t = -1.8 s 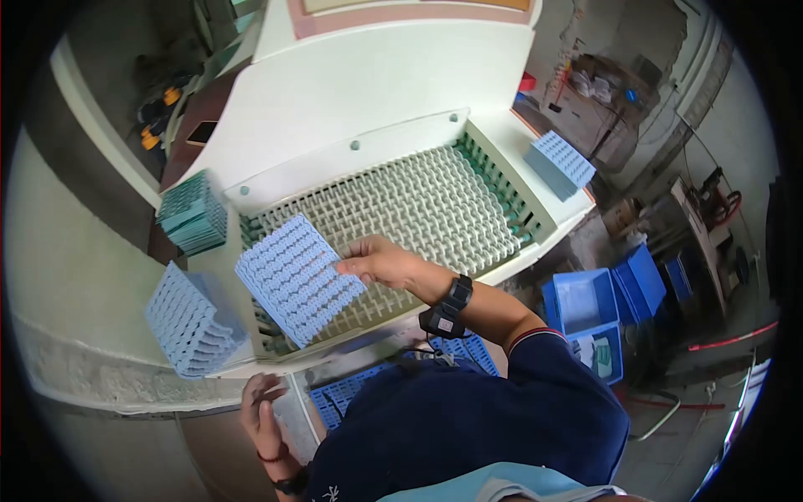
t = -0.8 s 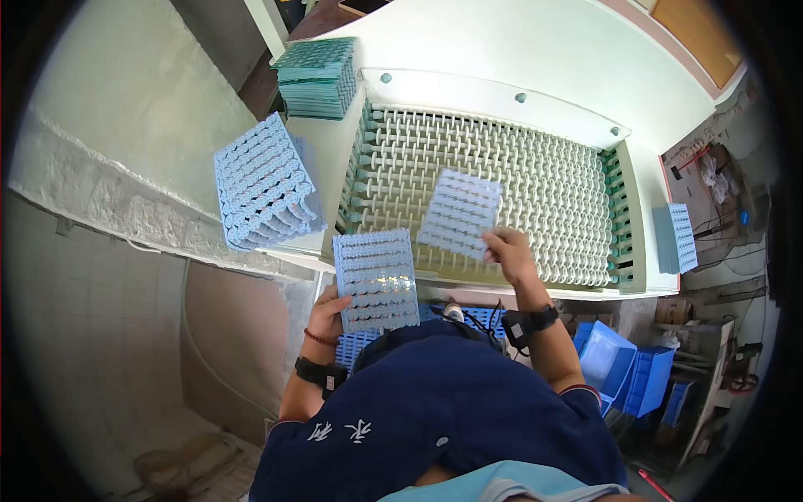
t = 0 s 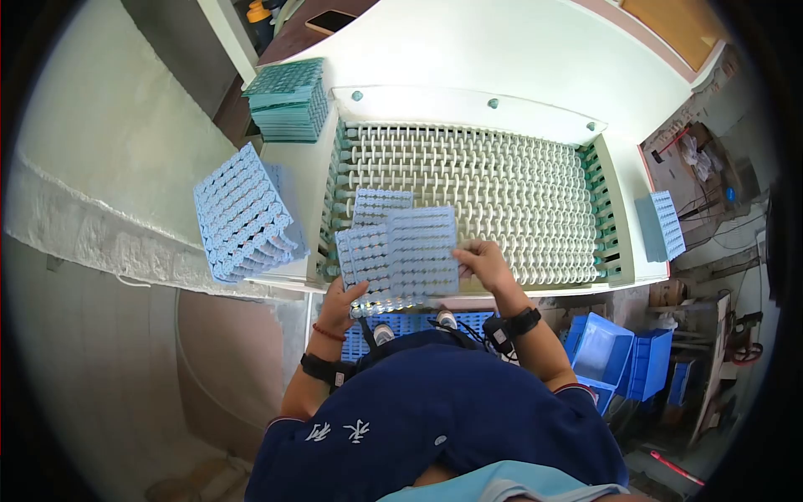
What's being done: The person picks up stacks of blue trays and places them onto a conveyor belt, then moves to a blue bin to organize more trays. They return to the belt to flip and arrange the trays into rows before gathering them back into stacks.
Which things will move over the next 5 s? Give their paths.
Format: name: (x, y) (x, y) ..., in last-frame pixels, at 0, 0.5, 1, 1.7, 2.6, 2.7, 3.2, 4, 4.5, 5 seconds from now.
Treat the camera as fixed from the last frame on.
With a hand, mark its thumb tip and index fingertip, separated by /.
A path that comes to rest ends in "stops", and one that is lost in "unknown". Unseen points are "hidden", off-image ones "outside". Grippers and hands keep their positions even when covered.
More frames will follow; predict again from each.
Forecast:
small stack of blue trays: (368, 266) (386, 268) (405, 264) (389, 271) (394, 268) (396, 269) (389, 269) (380, 242) (384, 231) (385, 199)
blue tray: (422, 252) (450, 164) stops
blue tray: hidden (516, 224) (555, 204) stops
blue tray: hidden hidden (474, 238) (556, 214) (571, 199) (571, 199) (568, 185) (562, 162) stops
blue tray: hidden hidden hidden hidden hidden hidden hidden (454, 244) (448, 238) (454, 220)
left hand: (366, 284)/(371, 269) (373, 285)/(377, 271) (405, 274)/(408, 260) (393, 285)/(397, 270) (382, 299)/(386, 281) (383, 299)/(387, 281) (378, 299)/(380, 281) (376, 260)/(348, 229) (398, 289)/(387, 257) (246, 276)/(202, 272)
right hand: (454, 253)/(453, 255) (535, 229)/(537, 227) (507, 253)/(503, 256) (572, 237)/(566, 239) unknown

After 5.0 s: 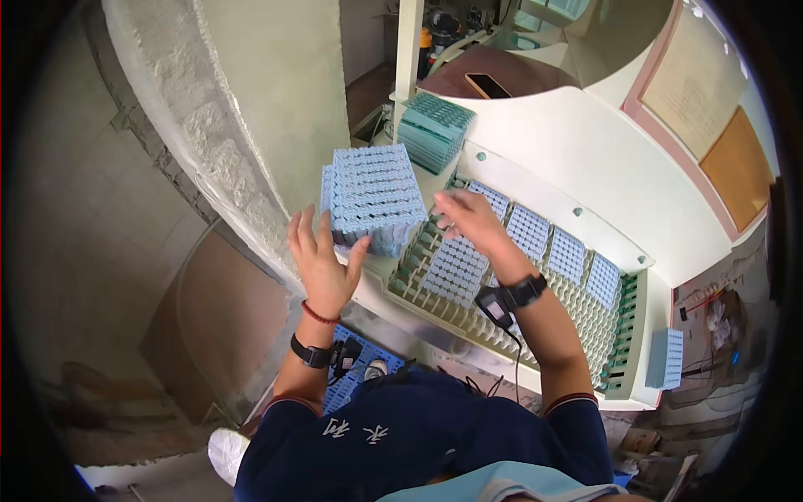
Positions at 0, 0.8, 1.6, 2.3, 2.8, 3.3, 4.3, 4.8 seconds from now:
blue tray: (532, 281) (556, 257) stops
small stack of blue trays: (376, 186) (491, 298) (472, 317) (477, 314) (464, 315) (420, 322) (434, 318) (439, 316)
blue tray: hidden hidden (575, 296) (592, 270) stops
blue tray: hidden hidden hidden (604, 305) (614, 269) stops
blue tray: hidden hidden hidden hidden hidden (514, 286) (514, 240) (514, 240)
left hand: (365, 240)/(329, 214) (444, 305)/(468, 297) (452, 316)/(459, 302) (453, 313)/(467, 299) (441, 318)/(445, 305) (391, 321)/(409, 306) (407, 319)/(419, 304) (412, 318)/(422, 303)
right hand: (437, 195)/(437, 208) (519, 309)/(507, 306) (574, 317)/(578, 318) (609, 329)/(605, 330) (502, 337)/(499, 338) (511, 316)/(505, 321) (484, 321)/(493, 303) (477, 314)/(488, 293)

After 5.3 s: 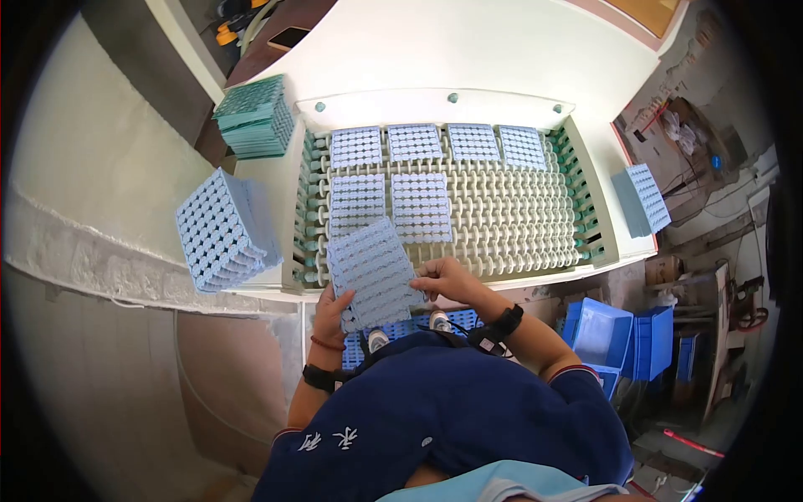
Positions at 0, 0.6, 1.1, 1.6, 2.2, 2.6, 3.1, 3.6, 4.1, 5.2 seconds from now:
small stack of blue trays: (374, 272) (373, 286) (376, 277) (349, 263) (387, 246) (398, 228) (377, 224) (375, 219) (359, 188) (359, 188)
blue tray: hidden (524, 192) (535, 168) stops
blue tray: hidden hidden hidden hidden (404, 246) (428, 235) (389, 230) (437, 222) (439, 210) (430, 183)
blue tray: hidden hidden hidden (373, 271) (497, 241) (541, 216) stops
blue tray: hidden hidden hidden hidden hidden (548, 233) (553, 228) (559, 234) (560, 229) (558, 201)
left hand: (352, 291)/(352, 273) (339, 303)/(354, 281) (351, 285)/(359, 271) (351, 265)/(356, 255) (408, 287)/(397, 251) (436, 279)/(425, 240) (386, 266)/(376, 232) (415, 257)/(393, 222) (447, 261)/(447, 220) (457, 238)/(448, 198)
right hand: (418, 278)/(419, 272) (550, 204)/(550, 207) (425, 273)/(424, 275) (433, 261)/(433, 268) (523, 249)/(522, 254) (572, 239)/(571, 244) (579, 240)/(573, 244) (583, 249)/(577, 254) (584, 246)/(578, 248) (583, 208)/(580, 213)

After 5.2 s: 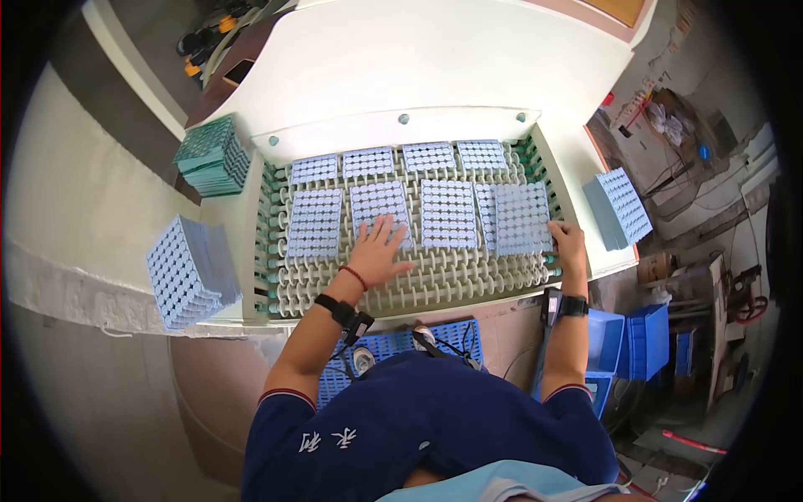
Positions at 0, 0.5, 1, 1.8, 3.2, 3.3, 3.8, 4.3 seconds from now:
blue tray: (380, 211) (365, 167) stops
blue tray: (522, 218) (418, 209) (170, 277) hidden hidden hidden hidden hidden
small stack of blue trays: hidden hidden (170, 285) (316, 253) (308, 299) (300, 309) (305, 304) (312, 306)
blue tray: hidden hidden hidden hidden hidden (310, 280) (348, 183) (348, 183)
blue tray: hidden hidden hidden hidden hidden hidden (425, 227) (409, 174)
left hand: (411, 265)/(401, 225) (307, 320)/(275, 290) (171, 327)/(158, 323) (240, 332)/(263, 308) (291, 318)/(294, 299) (295, 315)/(296, 296) (293, 319)/(292, 300) (286, 325)/(297, 301)
right hand: (549, 224)/(547, 229) (460, 224)/(452, 221) (198, 249)/(203, 252) (350, 250)/(346, 255) (341, 298)/(346, 302) (357, 283)/(361, 286) (463, 235)/(471, 235) (463, 238)/(466, 223)

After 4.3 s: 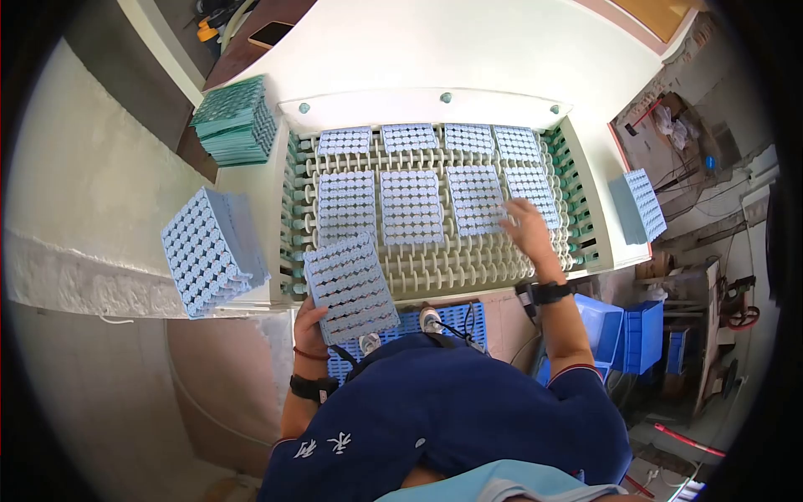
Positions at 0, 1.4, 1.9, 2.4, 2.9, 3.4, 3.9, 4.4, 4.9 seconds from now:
small stack of blue trays: (350, 287) (357, 282) (330, 313) (343, 302) (364, 286) (352, 299) stops
blue tray: (532, 195) (518, 158) stops
blue tray: hidden hidden (364, 243) (348, 212) stops
blue tray: hidden hidden hidden (400, 242) (404, 223) (404, 223) (410, 211) (419, 183) (419, 183)
blue tray: hidden hidden hidden hidden (446, 238) (462, 159) stops
blue tray: hidden hidden hidden hidden hidden (532, 216) (515, 166) stops
left hand: (321, 308)/(331, 282) (336, 301)/(336, 277) (302, 331)/(317, 302) (320, 320)/(324, 296) (348, 298)/(352, 278) (335, 311)/(337, 289) (332, 320)/(337, 298) (331, 314)/(331, 291) (327, 312)/(339, 283)
right hand: (502, 222)/(506, 207) (395, 286)/(398, 290) (408, 251)/(410, 258) (443, 250)/(448, 246) (479, 250)/(476, 255) (547, 228)/(559, 218) (421, 252)/(422, 220) (387, 301)/(393, 306) (441, 267)/(441, 275)

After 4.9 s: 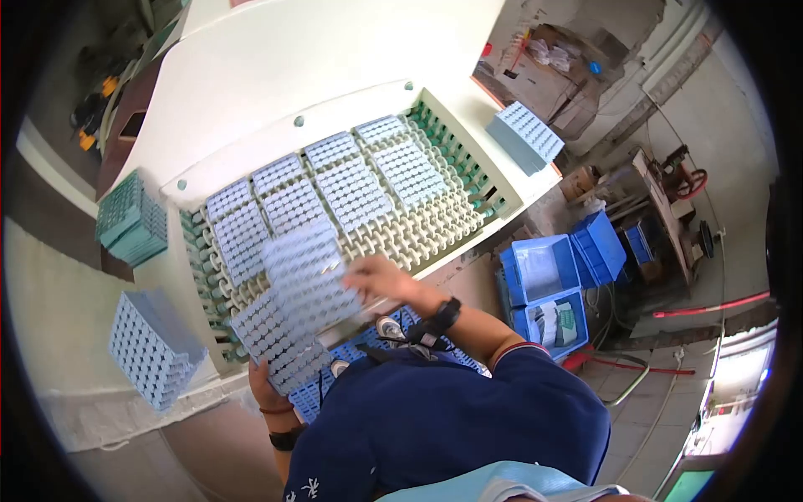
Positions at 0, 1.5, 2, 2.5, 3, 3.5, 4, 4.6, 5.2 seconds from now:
small stack of blue trays: (279, 341) (277, 346) (280, 348) (281, 358) (280, 356) (278, 358) (274, 333) (260, 310) (253, 304)
blue tray: (311, 277) (238, 290) (238, 290) (238, 290) (238, 290) (228, 273) (227, 244) stops
blue tray: hidden (374, 242) (372, 233) (353, 229) (351, 220) (324, 209) stops
blue tray: hidden hidden hidden hidden hidden hidden (298, 314) (318, 287) (313, 276)
left hand: (263, 361)/(264, 332) (269, 363)/(263, 346) (270, 365)/(264, 348) (261, 384)/(263, 359) (261, 384)/(264, 358) (262, 386)/(263, 365) (266, 345)/(269, 331) (291, 332)/(272, 310) (346, 329)/(337, 294)
right hand: (343, 279)/(348, 286) (410, 230)/(414, 228) (401, 240)/(401, 225) (356, 263)/(349, 239) (352, 257)/(350, 233) (272, 295)/(257, 279) (329, 311)/(336, 316) (409, 256)/(412, 238) (381, 285)/(373, 258)

